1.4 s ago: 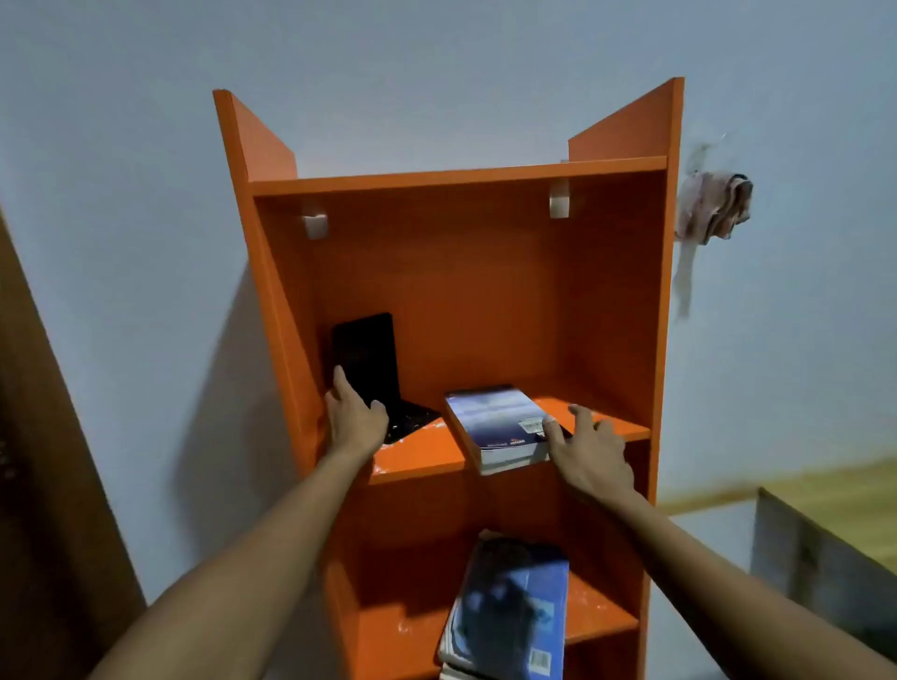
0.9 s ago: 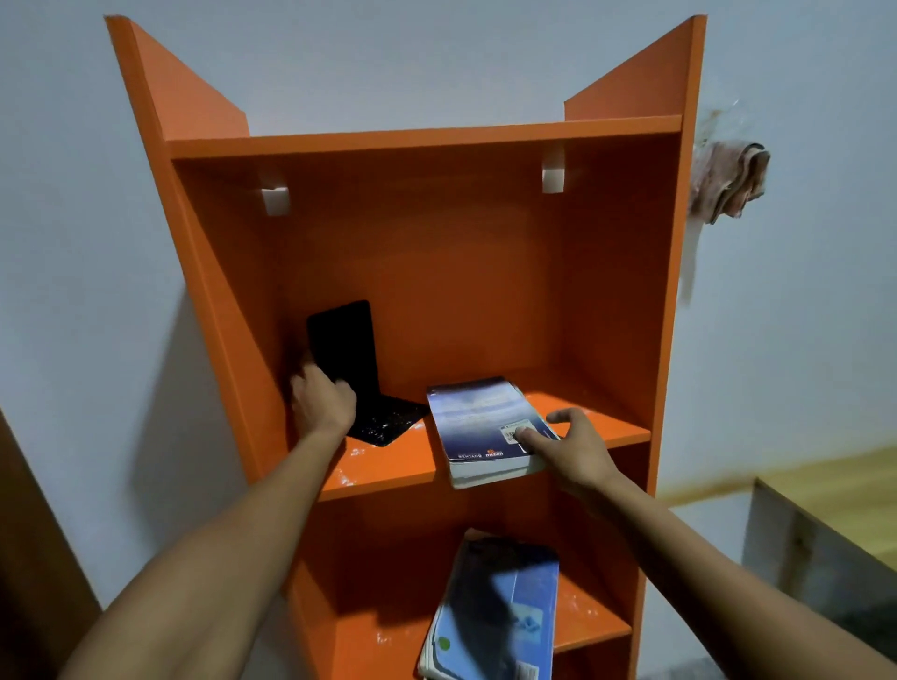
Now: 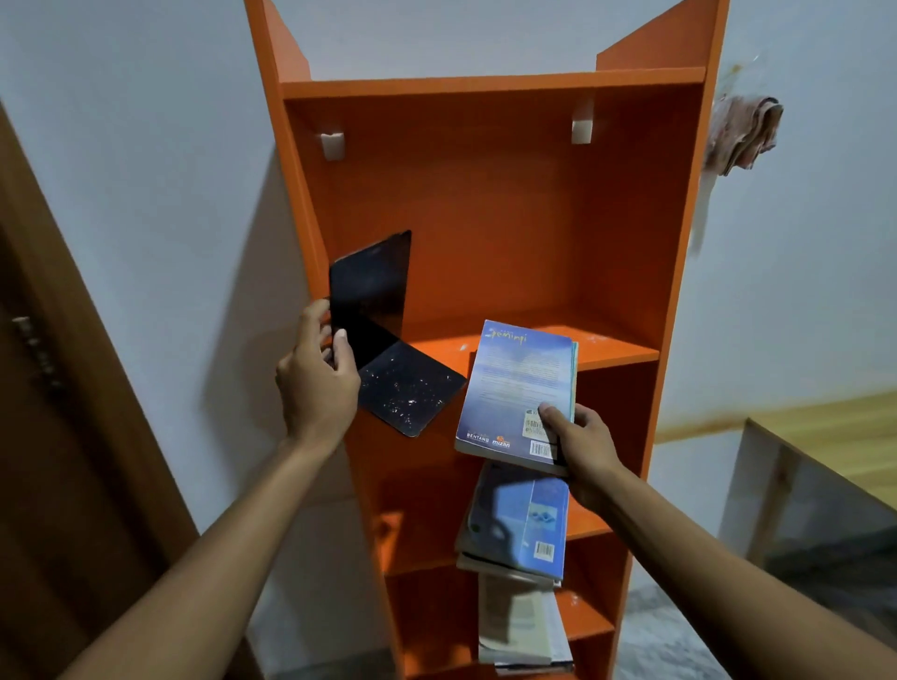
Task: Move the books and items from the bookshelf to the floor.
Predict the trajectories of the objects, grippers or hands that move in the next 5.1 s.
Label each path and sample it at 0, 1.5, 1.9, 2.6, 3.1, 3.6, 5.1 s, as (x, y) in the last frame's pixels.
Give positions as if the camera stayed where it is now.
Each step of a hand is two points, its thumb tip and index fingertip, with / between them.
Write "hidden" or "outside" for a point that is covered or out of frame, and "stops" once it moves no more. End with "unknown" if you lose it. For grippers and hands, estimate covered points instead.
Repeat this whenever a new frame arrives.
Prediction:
black metal bookend: (383, 338) outside outside outside stops
small book stack with purple cover: (519, 393) outside outside outside stops
large book stack with light blue cover: (516, 523) (516, 523) (516, 523) (516, 523) (516, 523) (504, 531) outside
book stack with beige cover: (520, 624) (520, 624) (520, 624) (520, 624) (520, 624) (529, 632) outside
left hand: (339, 332)/(328, 301) outside outside outside (503, 657)/(458, 630) (521, 649)/(498, 646) outside
right hand: (540, 406)/(546, 408) outside outside outside (591, 583)/(595, 560) (547, 559)/(548, 548) outside

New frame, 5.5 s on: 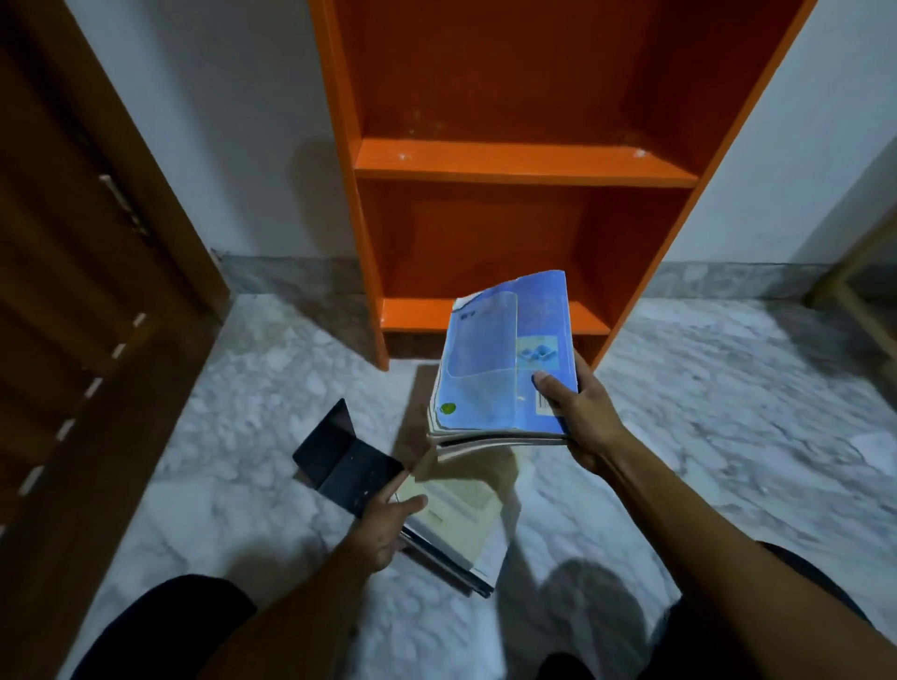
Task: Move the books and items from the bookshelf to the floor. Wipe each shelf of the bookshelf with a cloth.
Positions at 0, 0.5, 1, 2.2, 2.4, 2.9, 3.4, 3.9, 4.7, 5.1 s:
large book stack with light blue cover: (505, 359) (467, 488) (457, 495) hidden hidden hidden hidden hidden hidden hidden
book stack with beige cover: (460, 519) (391, 516) (391, 516) hidden hidden hidden hidden hidden hidden hidden
left hand: (427, 507)/(422, 477) (368, 490)/(369, 486) (399, 414)/(396, 402) unknown
right hand: (537, 377)/(547, 345) (500, 515)/(511, 484) (491, 493)/(519, 464) unknown

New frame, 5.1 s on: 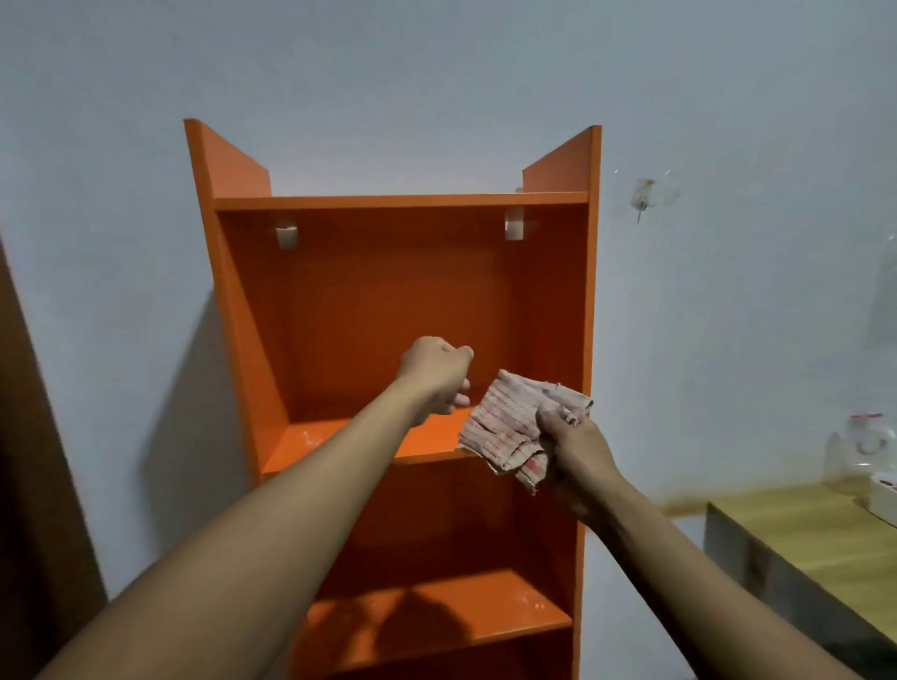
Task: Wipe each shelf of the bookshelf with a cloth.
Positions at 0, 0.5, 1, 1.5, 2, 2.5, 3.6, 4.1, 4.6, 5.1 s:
pale striped cloth: (519, 425) (513, 413) (398, 466) (504, 404) (417, 421) (398, 400) (329, 449) (348, 398) (291, 420) (296, 503)
left hand: (466, 351)/(465, 369) (354, 445)/(345, 427) (330, 467)/(321, 453) (334, 465)/(324, 450) (334, 467)/(324, 451) (321, 465)/(321, 454) (261, 480)/(255, 427) (258, 488)/(252, 429) (256, 482)/(255, 422) (243, 496)/(252, 428)
right hand: (541, 408)/(524, 399) (518, 421)/(521, 410) (444, 479)/(393, 460) (503, 413)/(507, 396) (397, 440)/(401, 427) (410, 407)/(390, 402) (354, 451)/(314, 431) (346, 407)/(347, 409) (286, 428)/(291, 432) (308, 515)/(292, 515)

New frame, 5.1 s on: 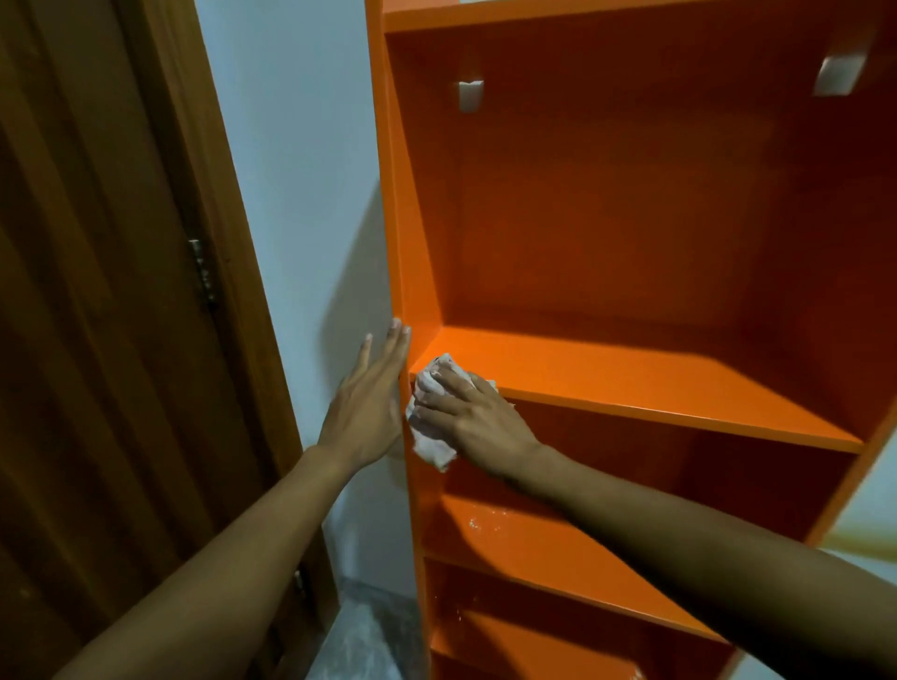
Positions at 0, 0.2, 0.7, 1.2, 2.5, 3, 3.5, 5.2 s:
pale striped cloth: (437, 411) (491, 421) (706, 481) (681, 548) (642, 508) (517, 562) (570, 483) (442, 536)
left hand: (387, 391)/(401, 325) (397, 400)/(407, 336) (493, 521)/(508, 466) (519, 583)/(513, 546) (497, 570)/(464, 543) (479, 566)/(458, 541) (478, 565)/(456, 541) (415, 559)/(411, 520)
right hand: (446, 431)/(431, 423) (512, 449)/(478, 422) (710, 504)/(681, 459) (704, 582)/(680, 528) (610, 526)/(630, 549) (521, 590)/(508, 570) (559, 498)/(567, 472) (435, 544)/(443, 506)

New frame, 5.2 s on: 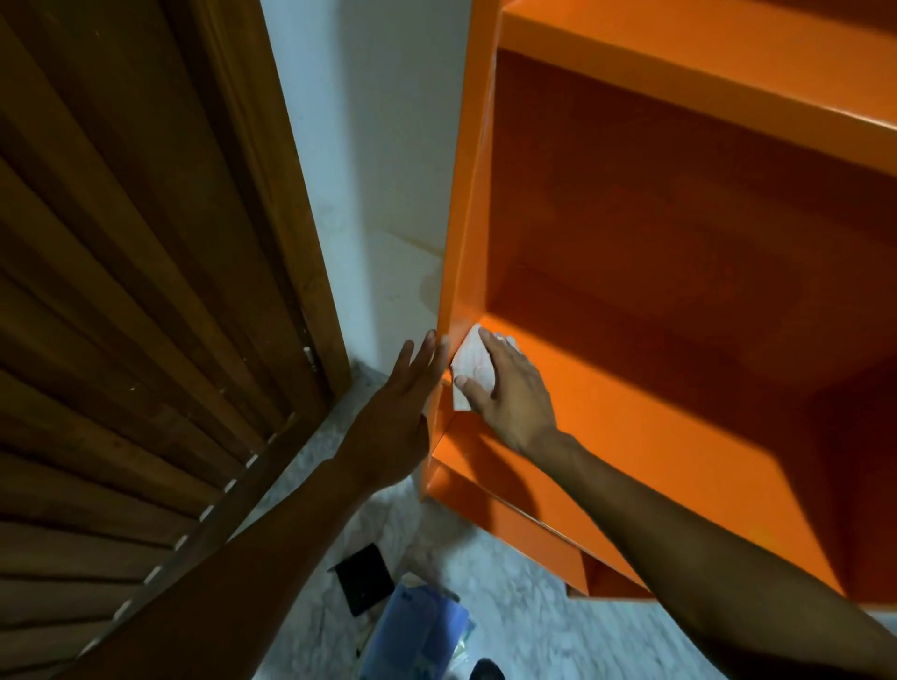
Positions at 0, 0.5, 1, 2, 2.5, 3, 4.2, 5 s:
pale striped cloth: (474, 366) (578, 454) (696, 555) (628, 525) (539, 523) (643, 493) (512, 448) (527, 398)

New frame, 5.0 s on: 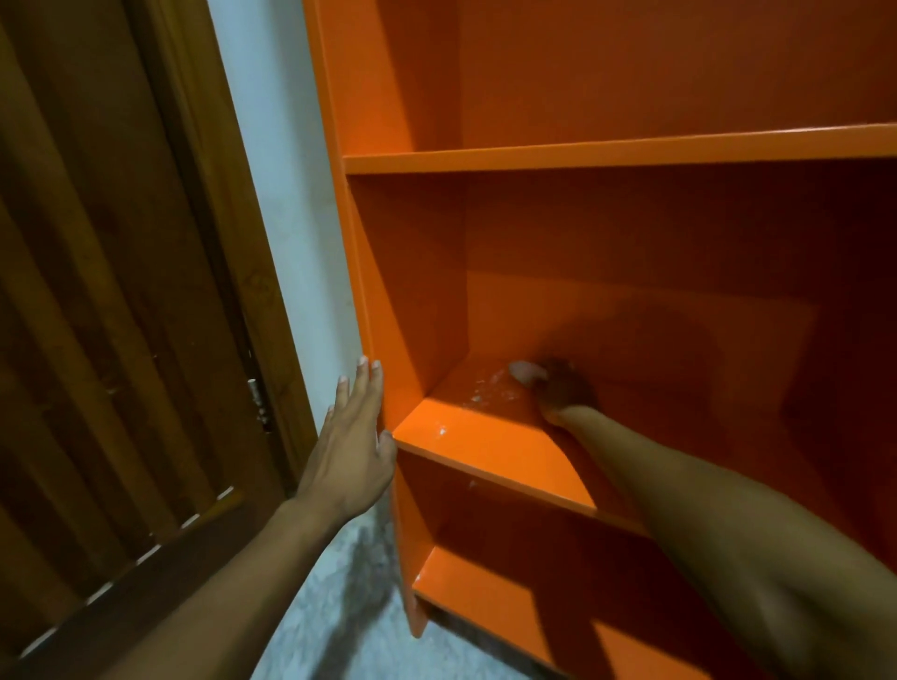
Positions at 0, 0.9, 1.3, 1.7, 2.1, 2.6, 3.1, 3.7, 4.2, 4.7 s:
pale striped cloth: (527, 373) (509, 349) (453, 366) (397, 422) (427, 480) (590, 551) (712, 672) (664, 654) outside (651, 590)
left hand: (393, 419)/(368, 356) (365, 423)/(365, 356) (345, 424)/(368, 354) (349, 424)/(370, 356) (360, 415)/(369, 353) (418, 484)/(422, 421) (528, 650)/(531, 581) (515, 666)/(504, 633) (500, 648)/(485, 613) (496, 662)/(484, 621)
right hand: (535, 370)/(542, 357) (522, 350)/(520, 344) (446, 375)/(448, 385) (404, 446)/(400, 417) (448, 507)/(448, 506) (635, 576)/(589, 570) outside/(703, 637) (667, 649)/(670, 656) outside (654, 607)/(664, 577)

